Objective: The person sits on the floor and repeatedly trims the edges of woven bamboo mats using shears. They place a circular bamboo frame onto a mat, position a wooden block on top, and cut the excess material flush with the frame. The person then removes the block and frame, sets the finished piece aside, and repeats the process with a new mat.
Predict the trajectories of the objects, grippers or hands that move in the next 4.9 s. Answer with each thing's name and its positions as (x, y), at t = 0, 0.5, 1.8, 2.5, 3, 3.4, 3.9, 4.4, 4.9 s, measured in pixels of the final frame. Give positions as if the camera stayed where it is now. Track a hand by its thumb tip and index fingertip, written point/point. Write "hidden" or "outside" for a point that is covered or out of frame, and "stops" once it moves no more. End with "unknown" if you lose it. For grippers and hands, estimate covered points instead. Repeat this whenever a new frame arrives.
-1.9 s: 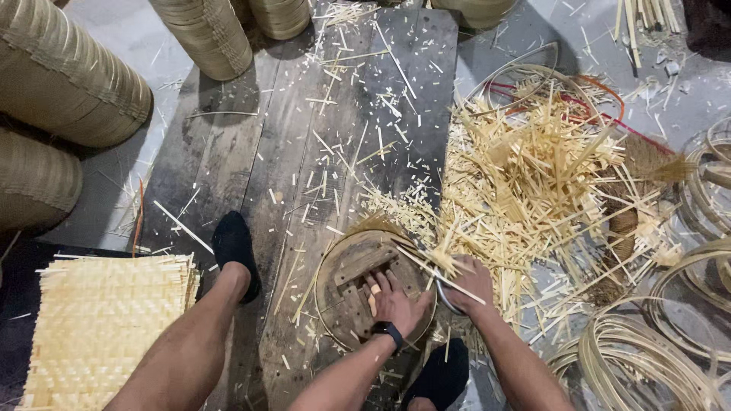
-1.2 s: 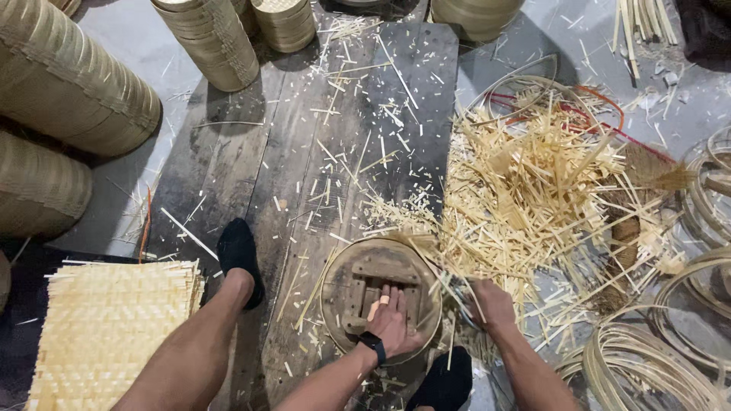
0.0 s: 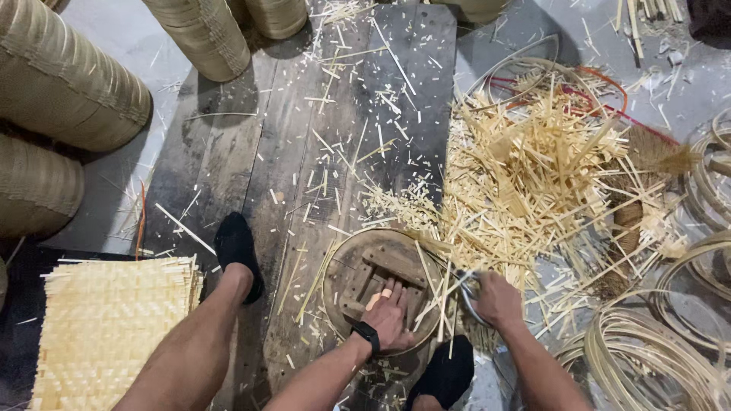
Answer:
metal shears: (461, 279) (460, 275) (513, 251) (521, 272) stops
round wooden block with handle: (383, 289) (379, 289) (376, 296) (387, 308) (381, 304) (379, 298) (387, 277) stops
round woven bamboo tray: (383, 291) (381, 291) (380, 296) (388, 308) (383, 305) (379, 300) (387, 280) stops
left hand: (411, 337)/(402, 289) (392, 347)/(398, 295) (375, 344)/(389, 316) (417, 252)/(408, 241) (389, 238)/(372, 244) (349, 243)/(339, 242) (343, 312)/(339, 318) (360, 325)/(352, 333) (358, 313)/(353, 319)
right hand: (464, 291)/(480, 281) (466, 285)/(480, 279) (509, 270)/(535, 272) (438, 303)/(439, 306) (435, 322)/(443, 320) (426, 334)/(430, 330) (441, 297)/(440, 297) (436, 307)/(440, 312) (420, 290)/(433, 277)

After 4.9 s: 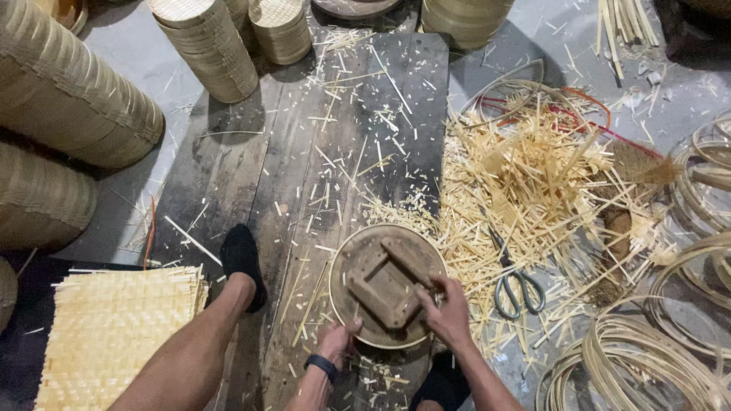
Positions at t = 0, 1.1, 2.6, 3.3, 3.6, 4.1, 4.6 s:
round wooden block with handle: (387, 285) (456, 337) (385, 288) stops
round woven bamboo tray: (387, 287) (374, 264) (362, 126) stops
square woven bamboo mat: (121, 342) (121, 342) (121, 338) (125, 345) (139, 345) (140, 345) (55, 305)
left hand: (359, 318)/(355, 325) (345, 310)/(347, 302) (196, 348)/(192, 337) (191, 321)/(188, 318) (210, 330)/(208, 327) (231, 349)/(208, 336) (101, 313)/(97, 320)
right hand: (419, 292)/(430, 281) (513, 339)/(481, 324) (442, 355)/(435, 356) (446, 375)/(438, 374) (440, 370)/(431, 365) (448, 394)/(441, 384) (449, 367)/(442, 367)

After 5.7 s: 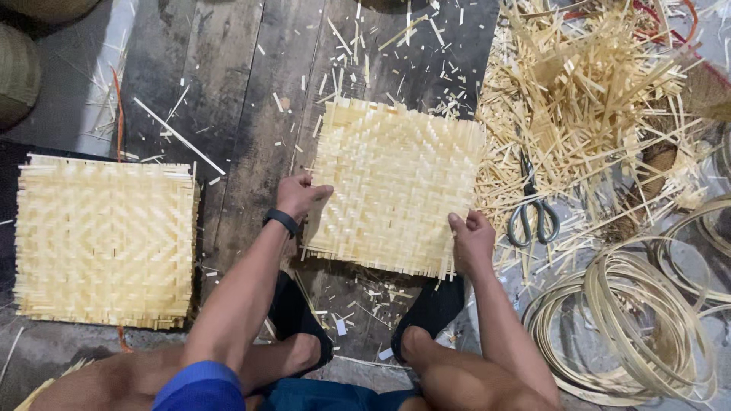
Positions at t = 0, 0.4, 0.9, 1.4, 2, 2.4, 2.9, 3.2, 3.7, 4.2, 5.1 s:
square woven bamboo mat: (394, 187) (400, 183) (403, 185) (377, 197) (371, 192) (382, 194) stops
circular bamboo hoop: hidden hidden hidden hidden (689, 347) (598, 254) (428, 208) (433, 218) (433, 196) (437, 203) (398, 182)
left hand: (329, 189)/(311, 194) (327, 194)/(321, 198) (338, 196)/(335, 193) (322, 199)/(305, 192) (321, 193)/(288, 165) (375, 157)/(375, 171) (325, 164)/(344, 183) (330, 177)/(334, 206) (322, 183)/(327, 216) (330, 188)/(335, 219) (304, 179)/(317, 179)
right hand: (452, 216)/(465, 211) (384, 222)/(394, 191) (382, 224)/(392, 192) (483, 237)/(511, 217) (608, 380)/(618, 381) (582, 363)/(592, 352) (542, 213)/(521, 213) (554, 194)/(548, 228) (554, 213)/(529, 240) (555, 202)/(530, 221) (485, 200)/(484, 193)

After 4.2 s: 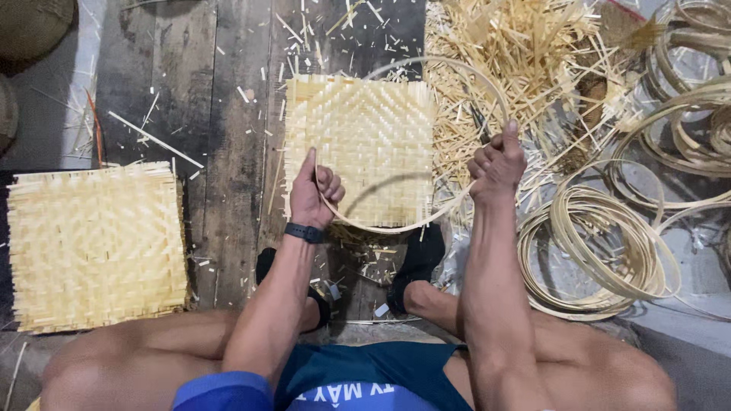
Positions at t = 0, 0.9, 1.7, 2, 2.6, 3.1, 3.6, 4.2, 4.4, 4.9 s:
square woven bamboo mat: (360, 152) (360, 152) (360, 152) (360, 152) (360, 152) (354, 137) (356, 135) (352, 154) (358, 162) (353, 158)
circular bamboo hoop: (411, 144) (371, 133) (352, 145) (351, 145) (351, 147) (355, 149) (358, 142) (352, 157) (358, 166) (353, 161)
left hand: (307, 149)/(317, 178) (279, 146)/(292, 144) (286, 154)/(279, 147) (285, 157)/(280, 153) (288, 157)/(282, 152) (344, 94)/(339, 79) (348, 77)/(347, 77) (352, 85)/(343, 85) (353, 92)/(343, 97) (351, 84)/(334, 76)
right hand: (518, 120)/(499, 144) (455, 135)/(453, 130) (412, 151)/(421, 148) (411, 149)/(418, 146) (412, 154)/(417, 152) (330, 212)/(339, 168) (356, 138)/(360, 116) (400, 93)/(403, 107) (405, 106)/(402, 121) (365, 62)/(362, 65)

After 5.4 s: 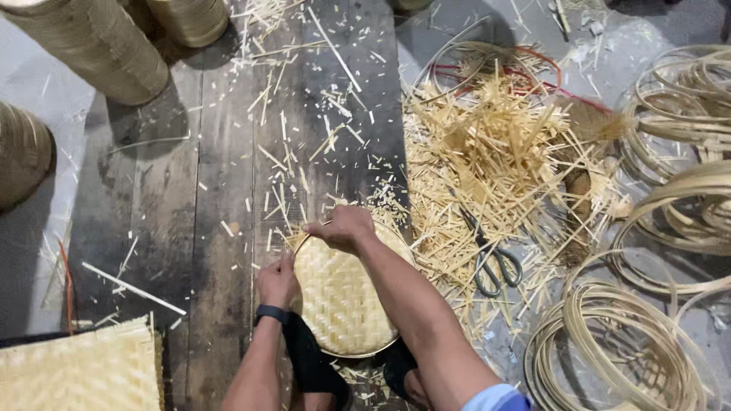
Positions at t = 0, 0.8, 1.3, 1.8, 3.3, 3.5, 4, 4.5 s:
metal shears: (483, 245) (483, 245) (483, 245) (483, 245) (483, 245) (483, 245) (485, 251) (485, 314)
round wooden block with handle: hidden hidden hidden hidden (361, 294) (365, 305) (373, 311) (363, 318)
square woven bamboo mat: (347, 285) (351, 297) (357, 283) (361, 273) (362, 298) (367, 309) (374, 314) (366, 320)
circular bamboo hoop: (348, 289) (351, 298) (357, 282) (362, 274) (362, 296) (365, 307) (373, 313) (363, 319)
left hand: (290, 253)/(289, 272) (283, 275)/(285, 290) (294, 298)/(280, 294) (291, 269)/(292, 277) (359, 302)/(316, 291) (356, 310)/(323, 282) (387, 306)/(355, 283) (406, 323)/(373, 279)
right hand: (303, 232)/(338, 234) (324, 376)/(321, 337) (397, 325)/(396, 303) (435, 302)/(440, 281) (374, 278)/(370, 246) (378, 291)/(365, 259) (490, 271)/(501, 256) (490, 343)/(500, 343)

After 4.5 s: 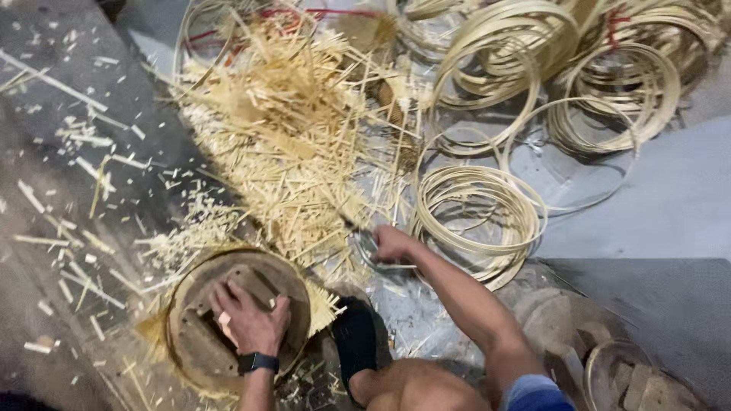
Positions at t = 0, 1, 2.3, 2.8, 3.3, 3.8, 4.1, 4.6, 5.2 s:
metal shears: (365, 236) (325, 250) (310, 240) (305, 236) (306, 233) (300, 232) (296, 233) stops
round wooden block with handle: (240, 322) (228, 310) (229, 312) (235, 310) (233, 308) (236, 306) (234, 311) (231, 315) (221, 315)
square woven bamboo mat: (240, 324) (232, 313) (232, 317) (236, 312) (234, 312) (235, 311) (233, 315) (228, 317) (219, 317)
circular bamboo hoop: (240, 323) (229, 313) (232, 314) (237, 311) (236, 309) (238, 307) (236, 312) (232, 315) (222, 316)
left hand: (286, 298)/(230, 281) (277, 293)/(230, 272) (277, 331)/(259, 282) (283, 297)/(230, 290) (290, 303)/(245, 286) (295, 324)/(254, 289) (284, 339)/(255, 296) (271, 343)/(249, 300) (270, 302)/(208, 283)
right hand: (376, 259)/(385, 253) (334, 266)/(336, 242) (309, 255)/(318, 231) (311, 248)/(316, 225) (305, 247)/(312, 223) (297, 249)/(305, 222) (301, 242)/(306, 224) stops

